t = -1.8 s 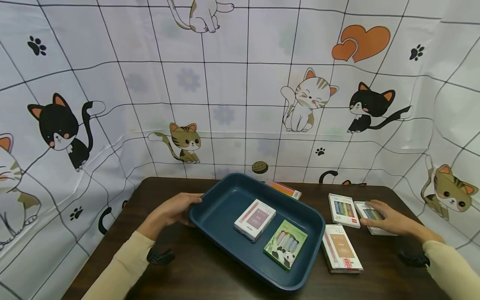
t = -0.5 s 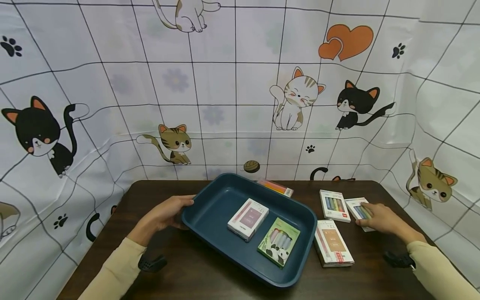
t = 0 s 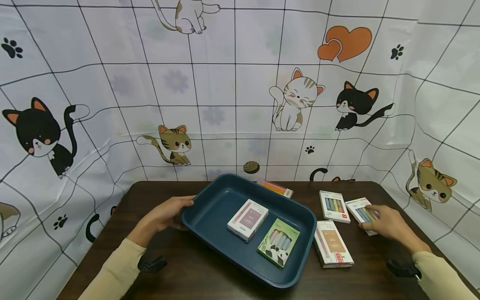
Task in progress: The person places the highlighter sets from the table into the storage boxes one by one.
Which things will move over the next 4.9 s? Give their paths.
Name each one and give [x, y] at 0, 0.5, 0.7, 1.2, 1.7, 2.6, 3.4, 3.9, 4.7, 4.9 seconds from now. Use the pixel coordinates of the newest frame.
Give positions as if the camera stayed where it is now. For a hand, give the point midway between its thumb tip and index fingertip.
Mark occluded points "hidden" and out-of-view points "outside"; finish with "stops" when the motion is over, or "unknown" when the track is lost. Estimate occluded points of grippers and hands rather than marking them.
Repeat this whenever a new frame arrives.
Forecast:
white box of pastel highlighters: [365, 215] [364, 203] [360, 197] [309, 201] [275, 238] [267, 251] stops
right hand: [360, 214] [360, 204] [356, 198] [305, 204] [273, 240] [269, 237] [281, 226] [290, 217] [309, 194] [315, 193]

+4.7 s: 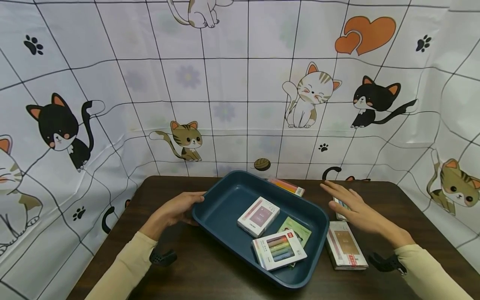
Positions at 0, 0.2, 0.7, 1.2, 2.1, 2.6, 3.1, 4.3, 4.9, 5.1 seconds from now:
white box of blue-green highlighters: [340, 208] [340, 208] [340, 208] [340, 208] [349, 207] [354, 205] [353, 209] [358, 202] [357, 200] [355, 195]
right hand: [322, 193] [328, 192] [337, 193] [342, 198] [345, 202] [350, 202] [353, 202] [358, 194] [358, 192] [356, 188]

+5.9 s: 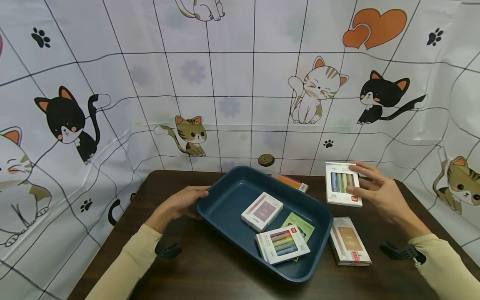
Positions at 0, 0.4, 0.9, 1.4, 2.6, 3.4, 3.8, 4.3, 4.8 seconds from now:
white box of blue-green highlighters: [343, 184] [327, 186] [312, 191] [290, 202] [261, 222] [246, 231] stops
right hand: [345, 178] [329, 178] [312, 183] [290, 193] [256, 211] [259, 206] [261, 204] [269, 200] [277, 188]

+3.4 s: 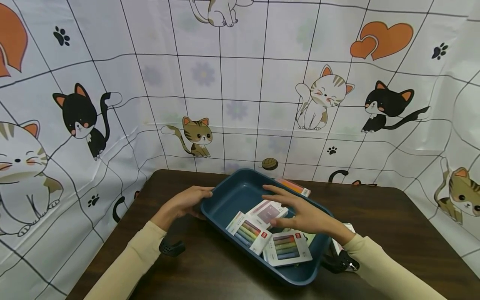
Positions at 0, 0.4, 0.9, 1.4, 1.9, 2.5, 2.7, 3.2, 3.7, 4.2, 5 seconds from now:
right hand: [264, 208] [266, 206] [274, 203] [282, 190] [296, 179] [305, 180] [305, 184] [302, 189] [297, 189] [297, 192] [299, 188]

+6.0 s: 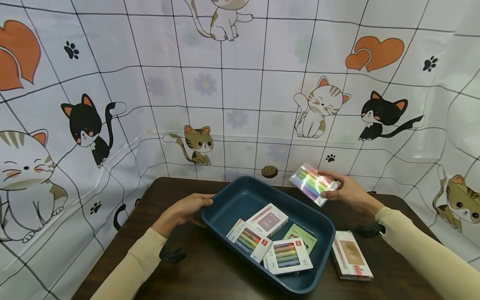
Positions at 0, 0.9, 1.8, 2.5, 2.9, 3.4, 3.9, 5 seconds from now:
clear pack of neon highlighters: [314, 184] [276, 192] [265, 207] [249, 205] stops
right hand: [317, 183] [281, 190] [271, 203] [274, 195] [282, 195] [294, 199] [308, 209] [349, 236]

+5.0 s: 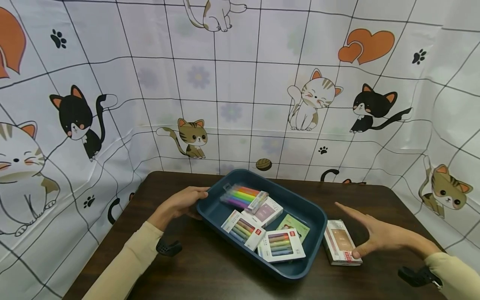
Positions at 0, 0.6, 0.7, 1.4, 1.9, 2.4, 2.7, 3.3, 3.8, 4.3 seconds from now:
white box with peach panel: [341, 242] [341, 242] [341, 242] [342, 241] [345, 233] [346, 234] [352, 226] [345, 212] [321, 210] [299, 209]
right hand: [340, 225] [341, 233] [340, 232] [337, 234] [340, 229] [347, 226] [354, 218] [349, 203] [323, 204] [302, 201]

